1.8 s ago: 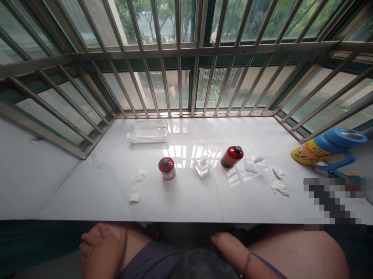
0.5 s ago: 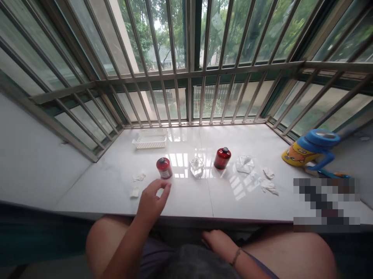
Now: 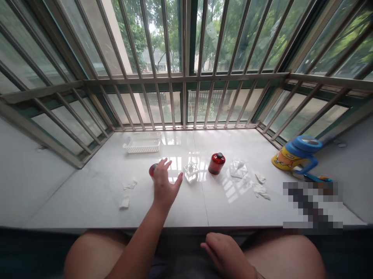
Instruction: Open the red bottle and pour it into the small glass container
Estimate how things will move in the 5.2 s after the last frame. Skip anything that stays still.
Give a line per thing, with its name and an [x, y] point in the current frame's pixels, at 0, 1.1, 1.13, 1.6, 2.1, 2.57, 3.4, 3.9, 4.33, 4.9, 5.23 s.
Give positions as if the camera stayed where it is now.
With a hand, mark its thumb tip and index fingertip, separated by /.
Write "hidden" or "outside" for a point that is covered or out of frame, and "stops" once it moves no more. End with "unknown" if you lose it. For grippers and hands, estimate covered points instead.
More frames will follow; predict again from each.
red bottle with white label: [154, 171] [200, 209] [200, 209] [194, 201] [194, 200] [187, 197] [194, 201] [194, 201] [177, 192] [167, 189] [167, 191]
black bottle cap: [154, 167] [198, 205] [198, 205] [192, 198] [192, 196] [186, 193] [193, 194] [236, 191] [242, 186] [247, 188] [246, 185]
left hand: [180, 173]/[172, 162] [201, 215]/[198, 199] [202, 216]/[199, 199] [199, 207]/[194, 189] [198, 205]/[192, 189] [193, 199]/[185, 185] [198, 204]/[194, 190] [200, 204]/[193, 189] [184, 194]/[176, 182] [176, 190]/[165, 179] [175, 197]/[156, 178]
right hand: [203, 243]/[208, 252] [193, 211]/[197, 201] [194, 210]/[198, 201] [205, 197]/[203, 188] [195, 200]/[201, 188] [198, 201]/[199, 187] [194, 197]/[195, 190] [231, 192]/[233, 187] [240, 186]/[241, 187] [241, 187]/[246, 191] [238, 183]/[245, 189]

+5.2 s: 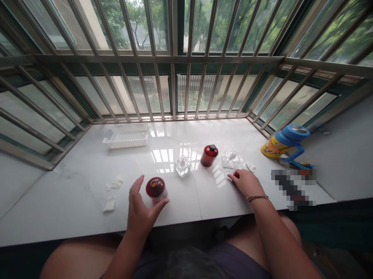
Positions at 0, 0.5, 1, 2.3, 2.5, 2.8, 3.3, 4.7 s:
small square glass container: [183, 166] [183, 166] [183, 166] [187, 168] [193, 183] [200, 193] stops
clear pump top with tube: [183, 162] [183, 162] [183, 162] [188, 164] [195, 179] [203, 189] stops
left hand: [165, 197]/[142, 178] [201, 272]/[190, 232] [202, 270]/[201, 227] [186, 241]/[183, 255] [190, 230]/[193, 226] [194, 225]/[202, 203] [199, 231]/[200, 201] [198, 230]/[202, 200]
right hand: [229, 174]/[235, 180] [200, 207]/[200, 193] unknown

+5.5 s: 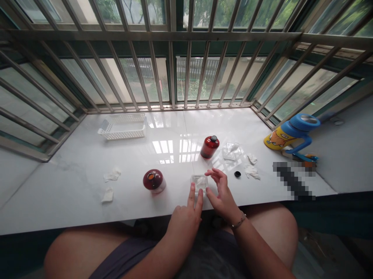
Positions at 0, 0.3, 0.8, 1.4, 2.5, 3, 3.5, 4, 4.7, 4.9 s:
clear pump top with tube: [202, 183] [203, 181] [212, 180] [212, 178] [210, 183] [212, 187] [214, 192] [215, 200] [225, 204] [245, 178]
right hand: [207, 188]/[212, 170] [200, 185]/[206, 170] [210, 185]/[217, 171] [210, 185]/[216, 171] [209, 187]/[211, 178] [209, 189]/[210, 181] [210, 193]/[214, 186] [210, 198]/[215, 195] [218, 195]/[220, 191] [240, 175]/[243, 170]

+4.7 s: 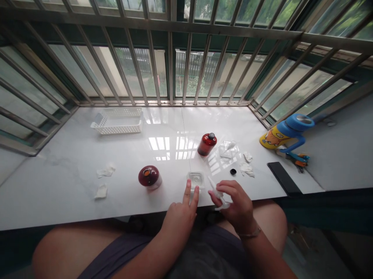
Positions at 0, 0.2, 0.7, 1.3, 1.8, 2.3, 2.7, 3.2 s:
red bottle with white label: [150, 178] [150, 178] [150, 178] [150, 178] [155, 179] [161, 191] [166, 192] [173, 195]
small square glass container: [195, 181] [195, 182] [196, 181] [197, 182] [196, 182] [194, 184] [193, 188] [195, 190]
clear pump top with tube: [221, 201] [241, 176] [247, 167] [248, 163] stops
left hand: [192, 214]/[197, 189] [192, 213]/[197, 189] [194, 211]/[197, 188] [171, 203]/[175, 192] [159, 187]/[149, 165] [170, 195]/[160, 179] [176, 200]/[165, 179] [186, 209]/[175, 180]
right hand: [214, 192]/[216, 188] [236, 173]/[238, 168] [256, 169]/[245, 161] [222, 180]/[221, 170] [196, 189]/[199, 171] [190, 194]/[197, 175] [191, 198]/[196, 178] [195, 199]/[197, 177]

